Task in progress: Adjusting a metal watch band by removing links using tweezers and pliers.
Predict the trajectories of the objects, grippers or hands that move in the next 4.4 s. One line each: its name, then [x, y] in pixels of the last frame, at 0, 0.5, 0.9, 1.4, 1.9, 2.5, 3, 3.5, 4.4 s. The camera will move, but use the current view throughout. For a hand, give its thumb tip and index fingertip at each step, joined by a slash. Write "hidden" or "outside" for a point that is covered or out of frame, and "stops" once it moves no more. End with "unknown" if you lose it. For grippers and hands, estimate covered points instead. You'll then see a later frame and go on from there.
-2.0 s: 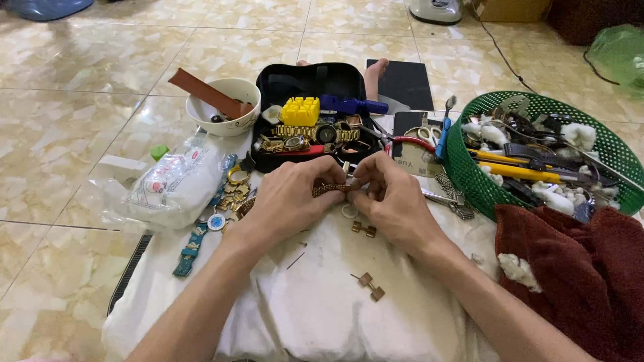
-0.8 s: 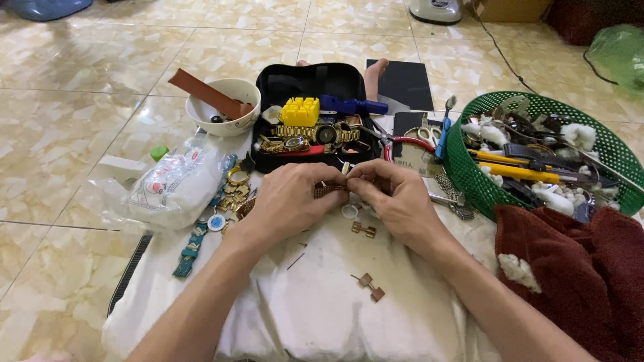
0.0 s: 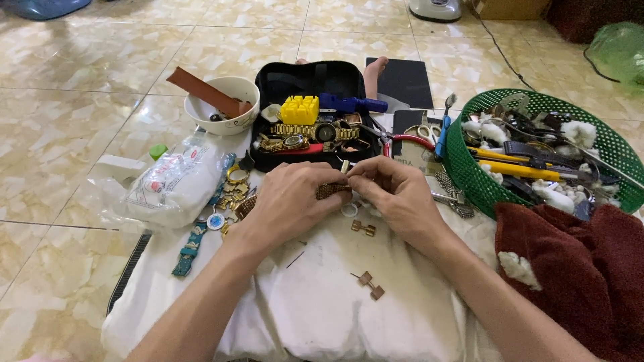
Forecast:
right hand: [350, 183]/[347, 172] [374, 196]/[361, 188] [373, 201]/[363, 197] [366, 204]/[356, 199] [369, 193]/[364, 180] [364, 195]/[354, 183] [357, 201]/[352, 178] stops

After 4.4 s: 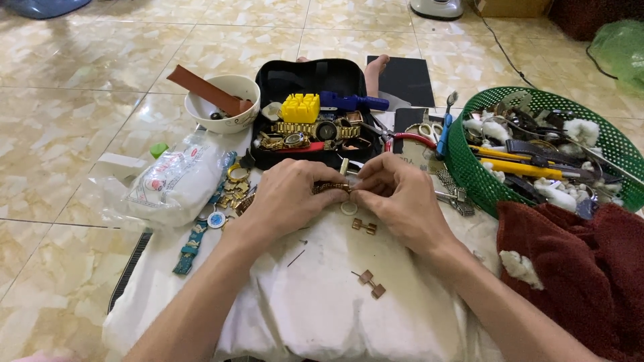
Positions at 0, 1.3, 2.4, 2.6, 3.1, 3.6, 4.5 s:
small watchmaker's hammer: [351, 173] [351, 173] [351, 173] [375, 177] [380, 163] [386, 160] [386, 173]
right hand: [356, 199]/[356, 178] [357, 201]/[349, 184] [376, 189]/[363, 168] [387, 175]/[387, 166] [396, 170]/[394, 165] [409, 163]/[399, 152] [398, 175]/[390, 168]

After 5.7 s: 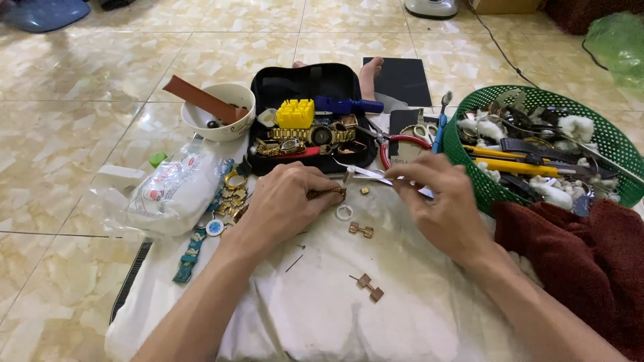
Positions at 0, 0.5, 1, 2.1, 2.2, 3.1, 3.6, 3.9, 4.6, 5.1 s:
small watchmaker's hammer: [377, 178] [386, 165] [379, 176] [379, 174] [381, 169] [381, 168] [381, 171] [376, 181] [377, 177] [377, 174]
right hand: [395, 184]/[386, 177] [404, 182]/[392, 175] [395, 179]/[384, 173] [402, 182]/[389, 174] [402, 174]/[392, 168] [401, 175]/[391, 164] [402, 178]/[391, 171] [396, 190]/[385, 177] stops

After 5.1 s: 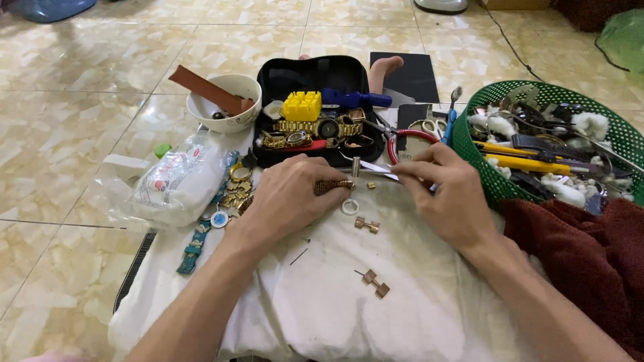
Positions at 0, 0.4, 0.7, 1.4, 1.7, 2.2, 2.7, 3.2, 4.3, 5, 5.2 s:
small watchmaker's hammer: [382, 171] [390, 181] [359, 166] stops
rose-gold band link piece: [375, 283] [375, 283] [375, 283] [369, 265] [366, 244] [367, 234] [372, 187] [359, 177] [349, 175] stops
thin metal link pin: [359, 273] [359, 273] [359, 273] [352, 262] [355, 264] [363, 253] stops
left hand: [344, 192]/[348, 184] [341, 189]/[343, 182] [340, 188]/[342, 182] [341, 189]/[338, 179] [337, 189]/[341, 183] [338, 189]/[338, 183] stops
right hand: [402, 177]/[392, 169] [389, 190]/[380, 180] [357, 249]/[355, 235] [356, 267]/[356, 230] [357, 271]/[356, 223] [373, 244]/[357, 226] [374, 198]/[374, 183] [367, 182]/[355, 156] [360, 181]/[352, 168] stops

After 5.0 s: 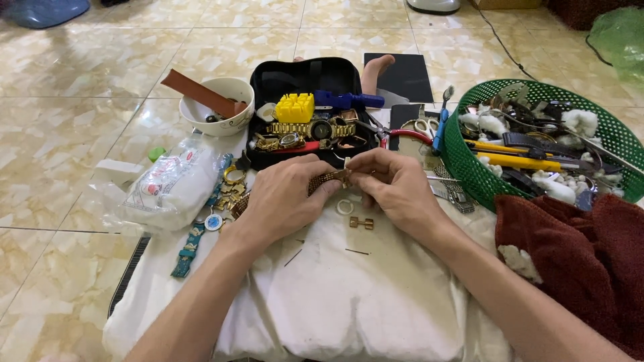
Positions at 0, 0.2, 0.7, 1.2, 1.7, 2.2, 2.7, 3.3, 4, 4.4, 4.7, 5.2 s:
rose-gold metal watch band: [321, 180] [321, 180] [321, 184] [321, 187] [327, 189] [332, 188] [334, 184] [333, 181] [333, 183] [329, 182] [335, 184] [336, 183]
small watchmaker's hammer: [348, 163] [348, 163] [348, 163] [348, 163] [348, 163] [374, 174] [391, 173] [456, 220] stops
rose-gold band link piece: [344, 176] [344, 176] [342, 179] [340, 183] [346, 186] [351, 187] [355, 182] stops
left hand: [331, 185]/[332, 181] [330, 185]/[331, 181] [337, 189]/[337, 182] [337, 193]/[338, 185] [347, 196]/[344, 188] [347, 195]/[353, 186] [354, 192]/[355, 182] [353, 190]/[358, 182] [352, 192]/[360, 181] [350, 187]/[359, 182] [350, 192]/[356, 182] [352, 193]/[357, 181]
right hand: [357, 183]/[348, 169] [358, 183]/[349, 171] [354, 185]/[344, 172] [353, 189]/[344, 176] [368, 181]/[357, 169] [384, 177]/[381, 170] [398, 177]/[403, 172] [301, 234]/[308, 230] [308, 233]/[319, 231] [346, 200]/[339, 197] [371, 171]/[367, 169] [372, 167]/[363, 161]

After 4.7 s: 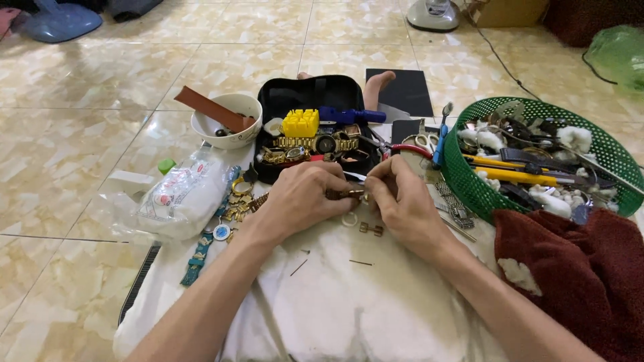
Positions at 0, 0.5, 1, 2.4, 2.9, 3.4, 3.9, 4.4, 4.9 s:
right hand: [372, 181]/[368, 180] [372, 178]/[364, 172] [367, 181]/[359, 178] [367, 183]/[357, 181] [372, 180]/[366, 172] [365, 182]/[358, 177] [361, 179]/[357, 177] stops

